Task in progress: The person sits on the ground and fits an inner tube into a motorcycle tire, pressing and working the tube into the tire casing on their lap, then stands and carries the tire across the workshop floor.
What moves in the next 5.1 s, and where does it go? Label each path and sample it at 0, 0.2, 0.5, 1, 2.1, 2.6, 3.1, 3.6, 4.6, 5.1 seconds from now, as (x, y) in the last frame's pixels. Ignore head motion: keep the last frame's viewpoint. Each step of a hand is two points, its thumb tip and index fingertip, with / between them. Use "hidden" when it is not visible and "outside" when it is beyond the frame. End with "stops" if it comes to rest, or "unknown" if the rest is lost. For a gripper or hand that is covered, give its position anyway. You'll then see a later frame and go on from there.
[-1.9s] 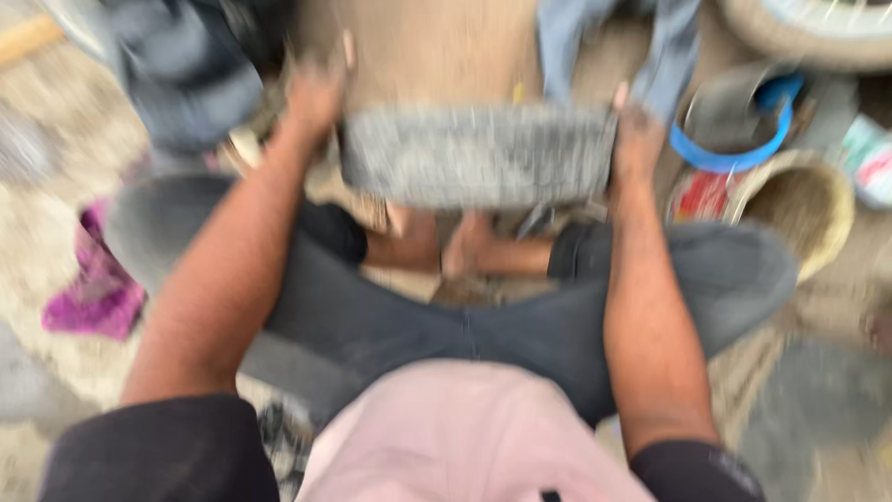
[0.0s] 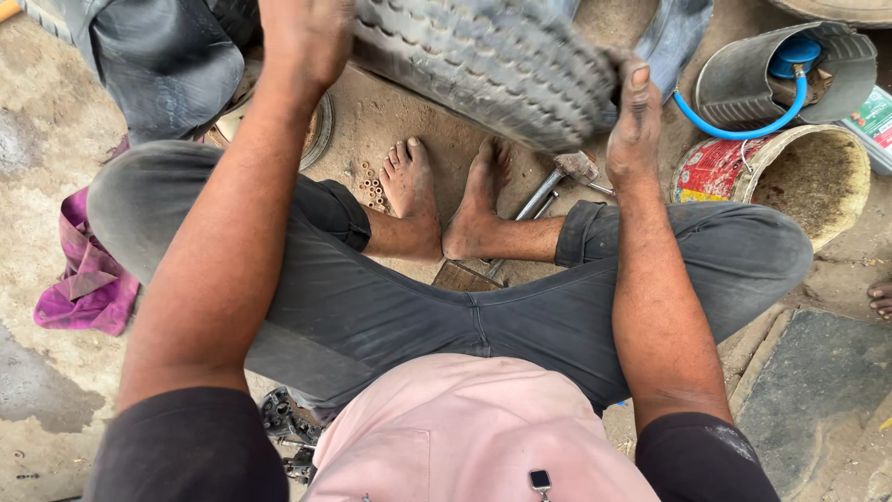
small black treaded tire: (481, 67) (472, 69) (456, 64) (493, 98) (506, 70) (518, 75) (515, 69) (520, 73) (534, 74) (534, 87)
right hand: (636, 83)/(596, 61) (613, 83)/(577, 91) (528, 81)/(510, 77) (555, 79)/(486, 46) (461, 195)/(473, 160) (467, 196)/(473, 164) (420, 139)/(425, 103) (429, 165)/(430, 123) (472, 179)/(477, 149) (437, 154)/(441, 119)

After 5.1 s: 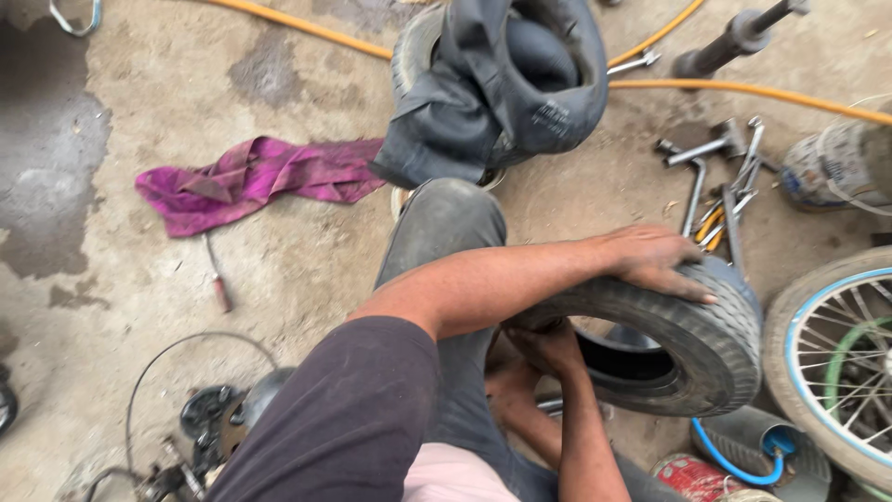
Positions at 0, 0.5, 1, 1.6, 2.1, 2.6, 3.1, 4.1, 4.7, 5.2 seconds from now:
small black treaded tire: (634, 342) (651, 330) (632, 324) (637, 320) (640, 338) (641, 339) (651, 351) (623, 325) (625, 321) (627, 337)
left hand: (707, 309)/(703, 275) (708, 316)/(713, 262) (685, 312)/(684, 257) (682, 303)/(676, 254) (705, 304)/(703, 256) (704, 310)/(705, 263) (716, 332)/(728, 280) (702, 288)/(673, 269) (689, 297)/(676, 271) (722, 295)/(700, 281)
right hand: (525, 325)/(538, 306) (704, 359)/(701, 312) (533, 379)/(546, 361) (523, 359)/(538, 336) (589, 300)/(580, 274) (534, 346)/(545, 324) (532, 344)/(552, 318) (541, 386)/(544, 356) (515, 334)/(541, 305) (687, 347)/(672, 283)

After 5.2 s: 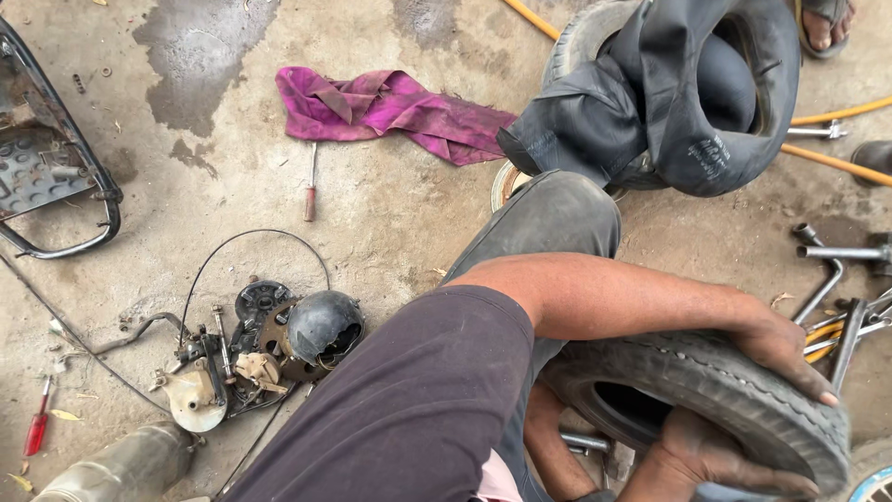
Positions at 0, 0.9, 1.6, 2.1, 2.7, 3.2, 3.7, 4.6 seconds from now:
small black treaded tire: (697, 411) (699, 396) (684, 401) (640, 414) (690, 406) (692, 405) (674, 387) (694, 347)
left hand: (839, 418)/(806, 391) (811, 376)/(765, 360) (806, 393)/(764, 367) unknown
right hand: (776, 456)/(781, 380) (726, 409)/(714, 346) (788, 498)/(777, 419) (551, 430)/(577, 417) (541, 361)/(582, 341) (756, 496)/(743, 418) (560, 391)/(579, 372) (776, 459)/(752, 437)

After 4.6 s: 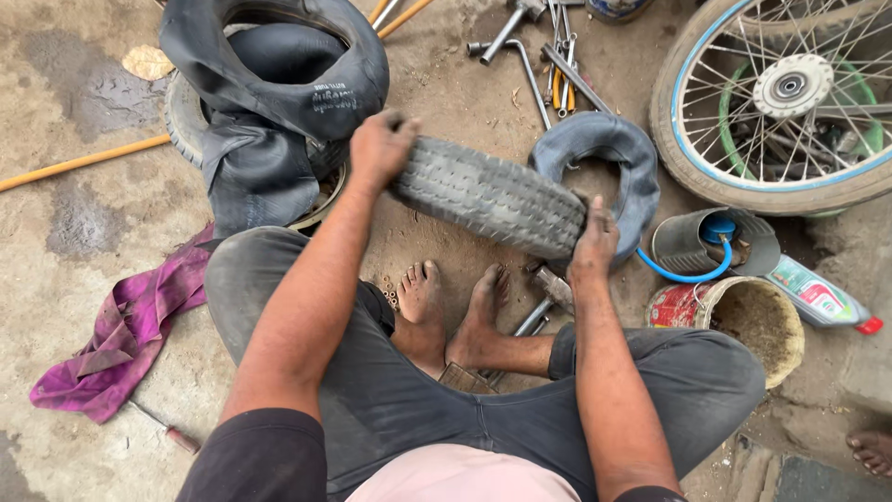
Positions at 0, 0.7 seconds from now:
small black treaded tire: (485, 197) (584, 136)
left hand: (418, 121)/(411, 126) (348, 65)/(389, 48)
right hand: (597, 193)/(580, 196) (755, 237)/(733, 181)

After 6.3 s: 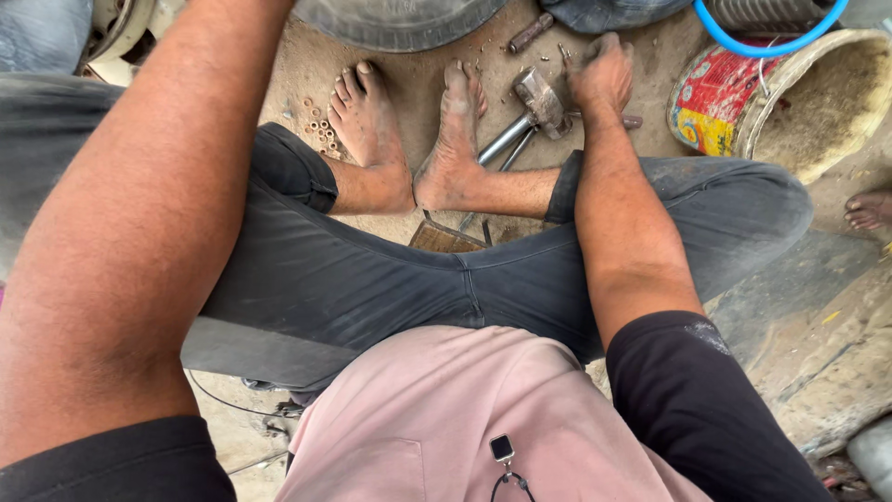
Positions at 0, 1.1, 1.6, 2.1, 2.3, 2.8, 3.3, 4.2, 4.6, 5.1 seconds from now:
blue-grey inner tube: (613, 11) outside outside outside outside outside outside outside outside (450, 13)
small valve tool: (569, 59) hidden hidden (695, 49) (593, 109) (568, 59) (544, 9) outside (514, 2) (502, 40)
right hand: (564, 57)/(587, 46) outside unknown

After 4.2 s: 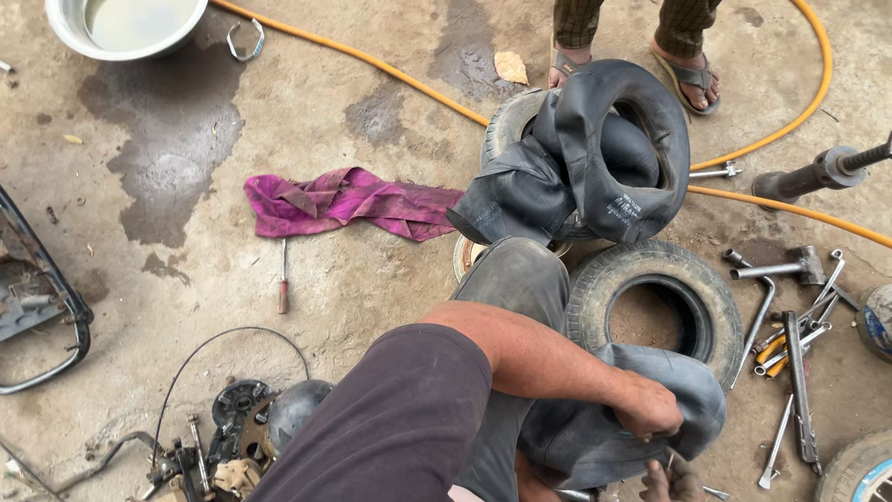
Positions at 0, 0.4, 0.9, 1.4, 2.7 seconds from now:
small valve tool: (669, 459) (653, 456) (648, 465) (677, 481) (661, 472)
left hand: (642, 447)/(652, 440) (638, 454)/(645, 447) (628, 456)/(636, 451) (637, 467)/(660, 468) (630, 453)/(642, 448)
right hand: (653, 453)/(665, 442) (650, 465)/(656, 459) (645, 469)/(652, 463) (667, 471)/(681, 471) (673, 480)/(671, 492)

